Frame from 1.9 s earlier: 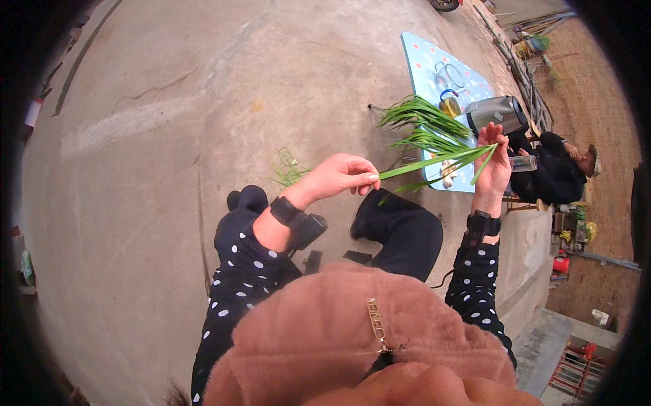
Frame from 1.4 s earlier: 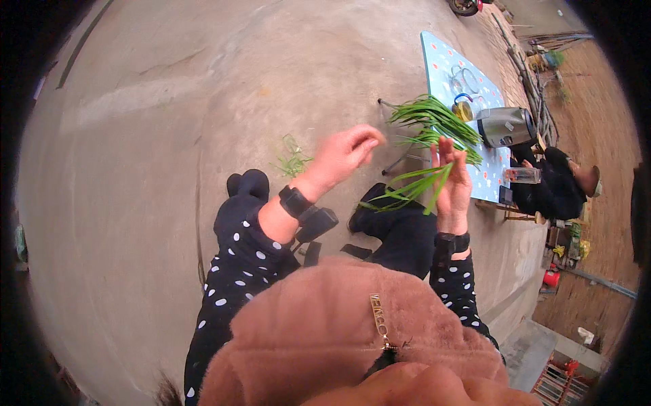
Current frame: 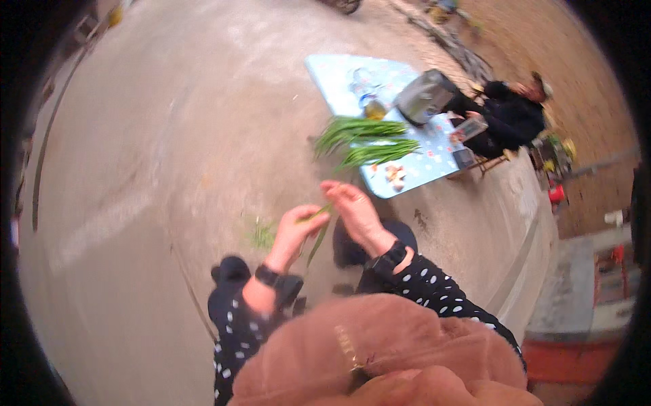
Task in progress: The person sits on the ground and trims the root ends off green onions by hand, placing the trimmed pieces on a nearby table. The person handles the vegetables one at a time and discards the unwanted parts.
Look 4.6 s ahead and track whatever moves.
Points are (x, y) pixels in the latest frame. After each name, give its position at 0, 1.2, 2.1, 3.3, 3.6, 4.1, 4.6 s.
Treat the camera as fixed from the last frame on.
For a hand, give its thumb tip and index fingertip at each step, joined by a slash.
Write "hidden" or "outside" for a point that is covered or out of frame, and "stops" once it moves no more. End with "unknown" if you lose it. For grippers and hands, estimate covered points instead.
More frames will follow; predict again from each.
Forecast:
green onion stalk: (321, 223) (308, 221) (323, 213) (378, 174) (340, 206) (337, 214) (339, 222)
left hand: (326, 215)/(326, 218) (309, 214)/(312, 210) (320, 222)/(321, 224) (269, 191)/(271, 199) (305, 199)/(309, 195) (334, 217)/(337, 208) (333, 223)/(334, 221)
right hand: (332, 196)/(326, 192) (319, 209)/(321, 206) (337, 191)/(338, 194) (427, 150)/(415, 147) (370, 169)/(359, 173) (354, 183)/(347, 190) (350, 197)/(344, 201)

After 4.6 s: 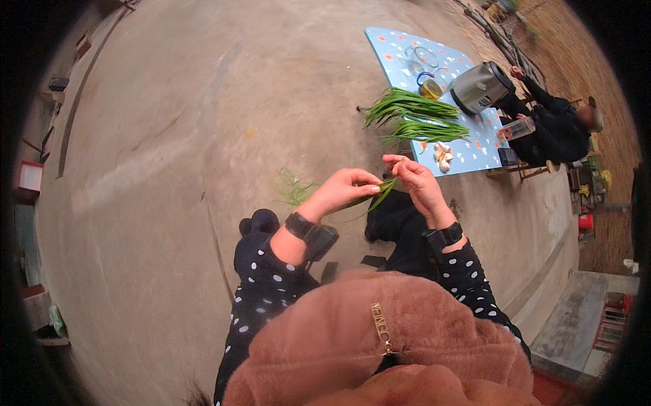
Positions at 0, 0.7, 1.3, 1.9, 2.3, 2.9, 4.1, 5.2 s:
green onion stalk: (382, 191) (369, 195) (364, 192) (365, 193) (365, 191) (366, 192) (374, 180) (419, 150)
left hand: (376, 191)/(377, 190) (373, 190)/(368, 182) (368, 186)/(362, 184) (366, 190)/(361, 187) (371, 186)/(366, 185) (369, 192)/(358, 191) (373, 190)/(371, 198) (376, 201)/(372, 211)
right hand: (398, 168)/(391, 171) (386, 172)/(380, 172) (378, 174)/(371, 175) (380, 172)/(374, 176) (378, 172)/(372, 178) (384, 168)/(376, 170) (389, 156)/(384, 164) (485, 96)/(475, 90)

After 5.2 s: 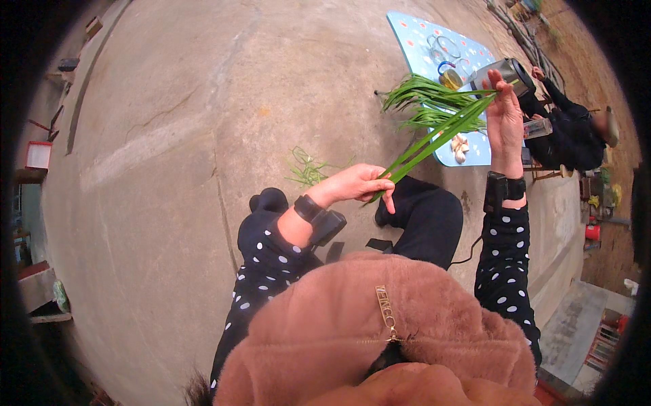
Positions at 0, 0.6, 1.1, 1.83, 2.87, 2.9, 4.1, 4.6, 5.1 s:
green onion stalk: (439, 136) (469, 122) (470, 129) (409, 101) (337, 143) (330, 147) (367, 177) (361, 180) (370, 178)
left hand: (393, 184)/(388, 194) (374, 148)/(377, 161) (342, 125)/(365, 117) (339, 119)/(375, 113) (378, 157)/(392, 161) (381, 159)/(394, 162) (385, 162)/(381, 151) (380, 165)/(374, 158) (368, 143)/(376, 142)
right hand: (507, 90)/(497, 83) (554, 107)/(547, 100) (532, 106)/(523, 98) (442, 104)/(434, 99) (363, 126)/(353, 130) (357, 132)/(347, 135) (386, 155)/(391, 155) (391, 151)/(396, 149) (393, 149)/(390, 149)

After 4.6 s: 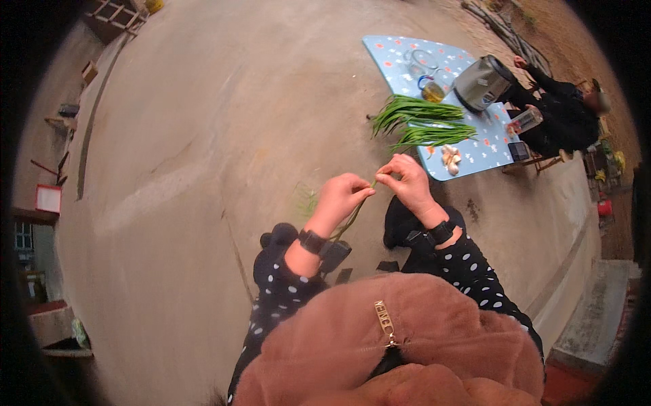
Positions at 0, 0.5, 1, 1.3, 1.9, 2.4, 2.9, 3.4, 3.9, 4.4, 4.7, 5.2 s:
green onion stalk: (356, 210) (363, 208) (366, 203) (368, 203) (362, 185) (358, 182) (358, 199) (360, 204) (373, 197) (365, 202) (357, 182) (339, 174)
left hand: (372, 193)/(366, 187) (356, 175)/(364, 172) (364, 182)/(365, 180) (366, 183)/(366, 177) (353, 172)/(354, 166) (352, 170)/(348, 166) (366, 181)/(360, 176) (371, 185)/(363, 180) (376, 190)/(366, 183) (373, 189)/(368, 185) (346, 166)/(339, 167) (309, 150)/(306, 152)
right hand: (381, 178)/(385, 175) (382, 176)/(379, 177) (369, 190)/(371, 189) (371, 190)/(373, 186) (372, 188)/(373, 189) (380, 192)/(384, 193) (367, 197)/(369, 186) (371, 194)/(374, 186) (370, 197)/(373, 194) (373, 194)/(374, 193) (372, 198)/(372, 198) (376, 209)/(376, 210)

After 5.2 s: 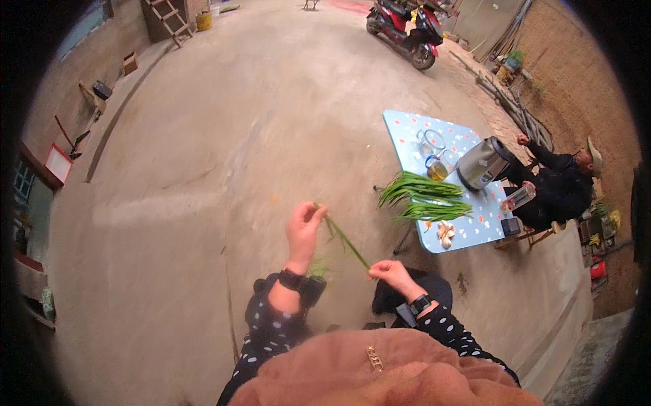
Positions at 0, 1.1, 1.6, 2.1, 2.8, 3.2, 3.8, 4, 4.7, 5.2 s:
green onion stalk: (343, 236) (348, 257) (348, 269) (361, 270) (375, 260) (363, 271) (387, 250) (404, 242) (479, 264) (412, 303)
left hand: (322, 210)/(319, 211) (364, 244)/(364, 243) (368, 258)/(367, 256) (374, 260)/(374, 261) (379, 265)/(381, 270) (374, 260)/(378, 269) (379, 265)/(378, 275) (379, 269)/(377, 279) (351, 271)/(345, 278) (333, 292)/(341, 296)
right hand: (370, 273)/(370, 274) (385, 242)/(383, 238) (377, 252)/(375, 250) (379, 252)/(380, 257) (389, 234)/(391, 239) (376, 243)/(370, 248) (412, 220)/(406, 226) (446, 208)/(437, 208) (500, 253)/(497, 250) (434, 286)/(427, 283)

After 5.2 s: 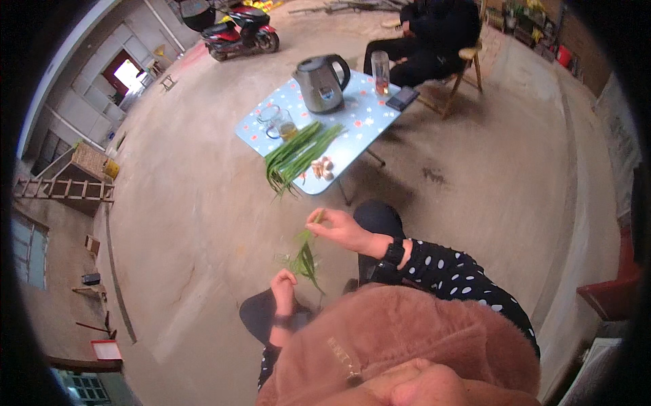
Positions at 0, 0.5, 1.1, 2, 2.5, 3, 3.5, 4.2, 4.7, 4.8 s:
green onion stalk: (305, 254) (275, 247) (308, 242) (316, 253) (316, 257) (315, 242) (321, 258) (328, 268) (321, 267) (321, 261)
left hand: (290, 280)/(294, 280) (320, 272)/(321, 256) (325, 268)/(327, 263) (321, 262)/(317, 246) (315, 261)/(318, 257) (311, 238)/(323, 234) (318, 255)/(315, 246) (288, 325)/(285, 318) (302, 265)/(301, 258) (318, 257)/(316, 246)
right hand: (310, 228)/(309, 228) (291, 248)/(284, 250) (312, 230)/(307, 225) (321, 248)/(320, 246) (319, 244)/(319, 242) (322, 228)/(320, 225) (325, 247)/(328, 242) (330, 254)/(331, 250) (323, 249)/(327, 247) (323, 247)/(327, 245)

